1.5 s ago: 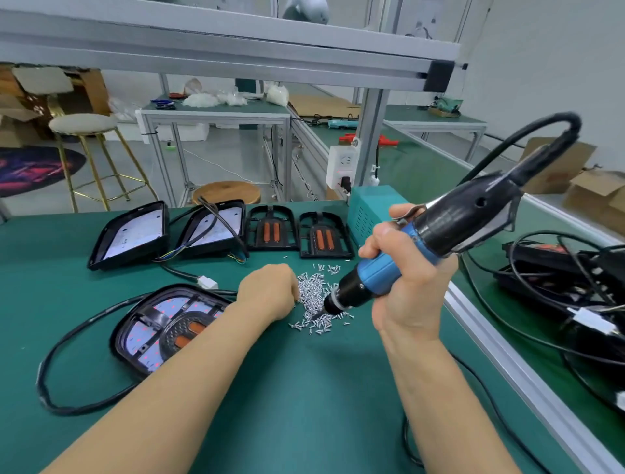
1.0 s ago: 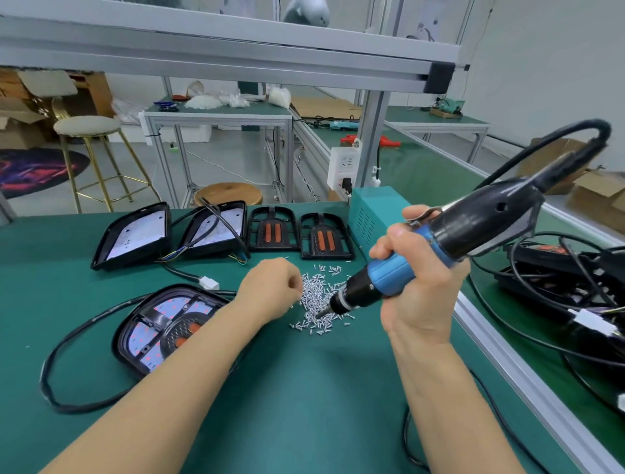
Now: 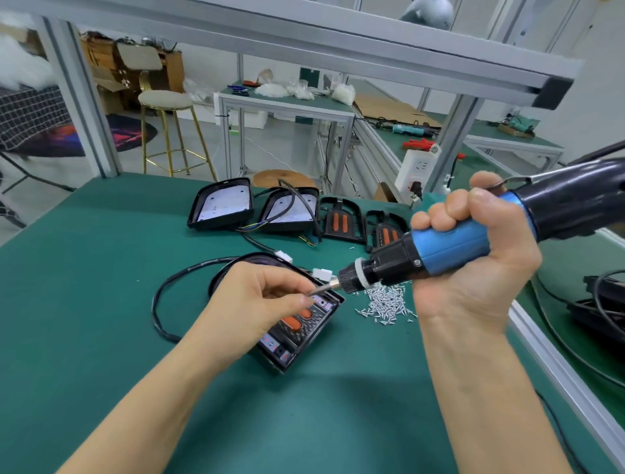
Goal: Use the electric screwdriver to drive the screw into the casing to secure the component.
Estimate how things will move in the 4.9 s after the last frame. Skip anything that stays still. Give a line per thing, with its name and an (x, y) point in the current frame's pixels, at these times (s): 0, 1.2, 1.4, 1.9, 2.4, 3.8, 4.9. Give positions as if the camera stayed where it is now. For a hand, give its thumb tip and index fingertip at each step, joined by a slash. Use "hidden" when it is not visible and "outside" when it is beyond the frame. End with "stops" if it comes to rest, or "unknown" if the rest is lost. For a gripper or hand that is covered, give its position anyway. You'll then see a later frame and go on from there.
blue and black electric screwdriver: (483, 233) (459, 258) (500, 253) (515, 266) (521, 269) (430, 219) (306, 232)
assembled lamp with orange strips: (283, 318) (283, 318) (283, 318) (283, 318) (283, 318) (283, 318) (263, 310)
small silver screw: hidden hidden hidden hidden hidden (271, 281) (234, 302)
left hand: (308, 304)/(316, 299) (286, 309)/(296, 319) (349, 274)/(360, 275) (363, 291)/(372, 294) (363, 288)/(372, 289) (278, 289)/(275, 288) (241, 290)/(240, 291)
right hand: (459, 201)/(472, 186) (413, 236)/(432, 218) (464, 227)/(485, 215) (476, 241)/(500, 236) (481, 246)/(505, 240) (411, 189)/(424, 177) (277, 217)/(288, 206)

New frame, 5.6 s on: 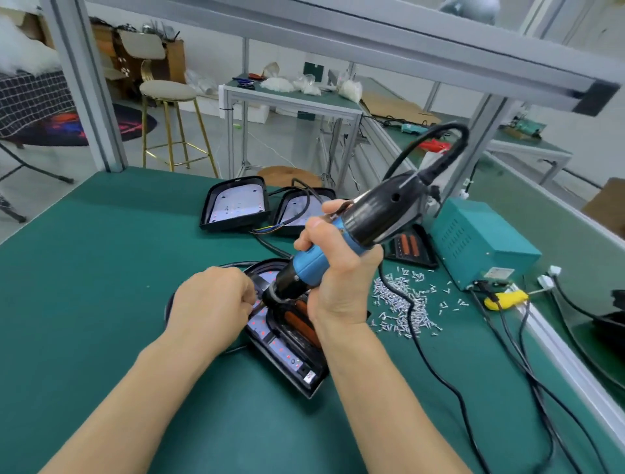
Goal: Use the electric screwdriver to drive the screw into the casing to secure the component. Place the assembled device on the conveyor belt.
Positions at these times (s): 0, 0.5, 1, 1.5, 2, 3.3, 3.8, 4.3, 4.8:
blue and black electric screwdriver: (340, 239) (501, 215) (496, 291) (505, 313) (505, 335) (540, 354) stops
assembled lamp with orange strips: (288, 330) (306, 320) (340, 308) (340, 308) (306, 322) (350, 311) (335, 326) (319, 298) (342, 284)
left hand: (244, 292)/(252, 291) (261, 278)/(259, 285) (408, 330)/(393, 340) (313, 274)/(302, 272) (259, 299)/(230, 322) (284, 242)/(300, 226) (209, 280)/(173, 268) (190, 271)/(212, 252) (211, 235)/(228, 209)
right hand: (304, 223)/(322, 212) (428, 203)/(453, 195) (453, 300)/(471, 300) (444, 292)/(469, 303) (450, 297)/(495, 318) (344, 322)/(344, 284) (341, 314)/(338, 306) (325, 298)/(329, 283) (355, 247)/(346, 256)

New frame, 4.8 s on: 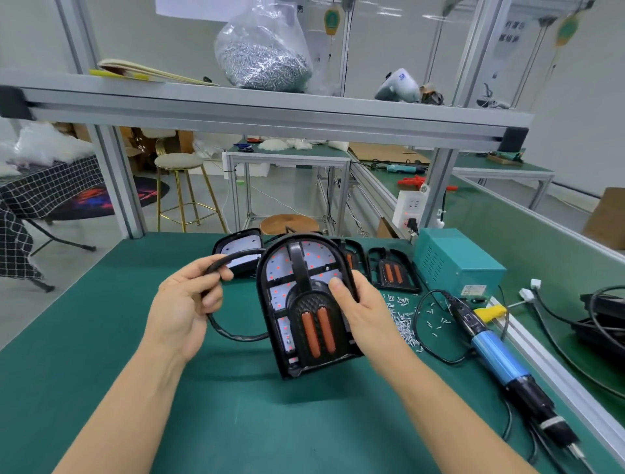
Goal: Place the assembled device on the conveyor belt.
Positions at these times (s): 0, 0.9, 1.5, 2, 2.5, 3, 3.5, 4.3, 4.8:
assembled lamp with orange strips: (309, 305) (377, 287) (575, 308) outside outside outside outside outside hidden
left hand: (215, 280)/(227, 259) (336, 292)/(324, 266) (500, 295)/(490, 274) outside outside outside outside (436, 338)/(438, 295) (314, 319)/(315, 285)
right hand: (328, 278)/(323, 286) (396, 288)/(400, 261) (598, 312)/(579, 283) outside outside outside outside (474, 317)/(467, 305) (375, 338)/(375, 318)

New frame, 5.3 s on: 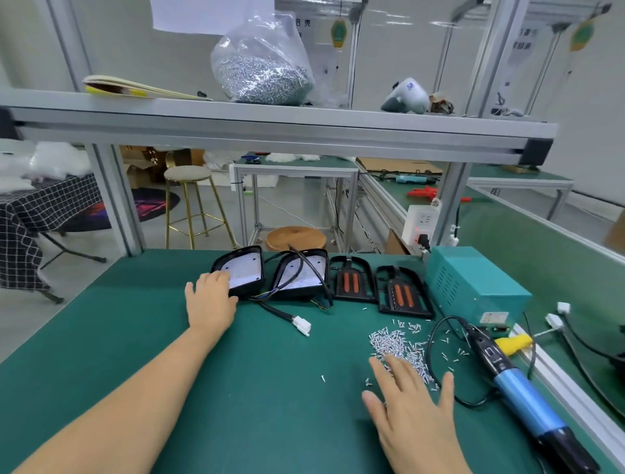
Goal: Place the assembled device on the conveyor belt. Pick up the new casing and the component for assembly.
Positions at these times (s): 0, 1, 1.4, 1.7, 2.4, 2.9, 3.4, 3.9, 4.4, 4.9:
black casing with white LED board: (239, 271) (244, 363) (259, 362) (260, 357) (260, 361) (248, 361) (254, 364) (258, 365) (260, 371) (267, 373)
black cover with orange strips: (403, 292) (403, 292) (403, 292) (397, 287) (395, 260) (253, 358) (257, 363) (270, 362) (273, 368) (274, 371)
left hand: (233, 294)/(227, 274) (242, 405)/(238, 392) (265, 403)/(267, 389) (287, 448)/(283, 394) (287, 438)/(286, 387) (204, 327)/(208, 332) (226, 336)/(220, 340) (233, 326)/(231, 332) (238, 316)/(250, 323) (210, 351)/(220, 343)
right hand: (366, 380)/(370, 342) (310, 336)/(312, 314) (380, 298)/(383, 289) (384, 301)/(405, 294) (379, 276)/(406, 264) (220, 403)/(256, 337) (217, 409)/(264, 340) (250, 385)/(272, 345) (261, 386)/(275, 333) (402, 370)/(400, 335)

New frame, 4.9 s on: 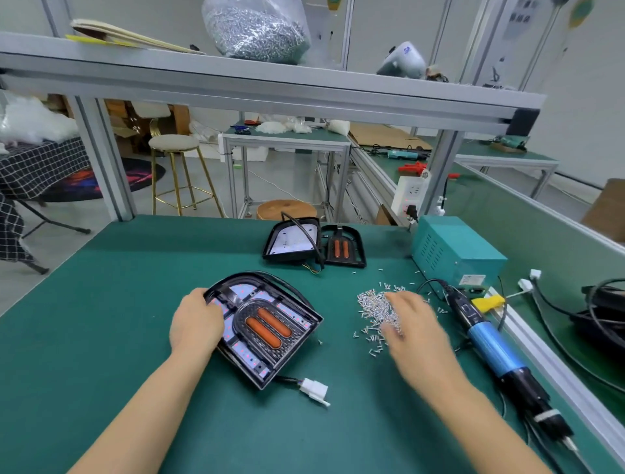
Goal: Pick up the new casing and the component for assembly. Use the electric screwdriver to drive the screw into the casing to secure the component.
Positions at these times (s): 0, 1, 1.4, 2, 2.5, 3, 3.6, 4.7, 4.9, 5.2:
blue and black electric screwdriver: (498, 352) (522, 341) (569, 309) (545, 300) (571, 284) (505, 246) (491, 244) (470, 254) (455, 253) (435, 243)
small silver screw: hidden hidden hidden hidden (380, 335) (336, 311) (334, 309) (325, 311) (318, 308) (307, 297)
left hand: (207, 307)/(216, 301) (366, 343)/(364, 346) (360, 339)/(361, 339) (371, 348)/(380, 343) (379, 344)/(383, 335) (334, 320)/(342, 311) (331, 319)/(339, 310) (323, 318)/(330, 310) (316, 317)/(325, 304) (233, 292)/(219, 280)
right hand: (387, 322)/(386, 292) (493, 355)/(505, 339) (524, 281)/(514, 269) (505, 274)/(500, 257) (535, 254)/(539, 236) (480, 215)/(489, 200) (466, 213)/(478, 196) (443, 228)/(457, 207) (433, 228)/(446, 211) (423, 220)/(436, 206)

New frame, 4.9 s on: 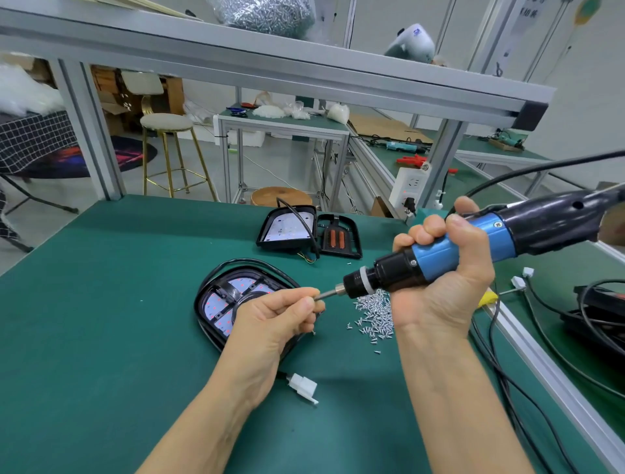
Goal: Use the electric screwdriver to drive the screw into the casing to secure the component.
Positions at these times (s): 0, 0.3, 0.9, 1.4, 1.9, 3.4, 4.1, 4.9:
blue and black electric screwdriver: (467, 246) (451, 238) (351, 213) (336, 211) (314, 212) (377, 207) (517, 262) (518, 278)
black casing with white LED board: (237, 305) (263, 320) (272, 327) (273, 331) (273, 328) (268, 317) (247, 302) (247, 302)
black cover with orange strips: (247, 304) (269, 321) (282, 330) (284, 333) (285, 328) (279, 316) (260, 303) (260, 303)
small silver screw: (314, 298) (304, 287) (260, 275) (249, 279) (242, 281) hidden hidden hidden
left hand: (312, 307)/(321, 295) (226, 279)/(212, 265) (213, 296)/(209, 296) (224, 297)/(232, 278) (222, 302)/(237, 279) (216, 296)/(226, 276) (335, 304)/(343, 303) (305, 350)/(314, 352)
right hand: (439, 220)/(453, 202) (429, 211)/(443, 197) (322, 202)/(337, 186) (307, 203)/(320, 186) (288, 202)/(300, 186) (351, 188)/(372, 172) (490, 236)/(510, 222) (486, 254)/(509, 237)

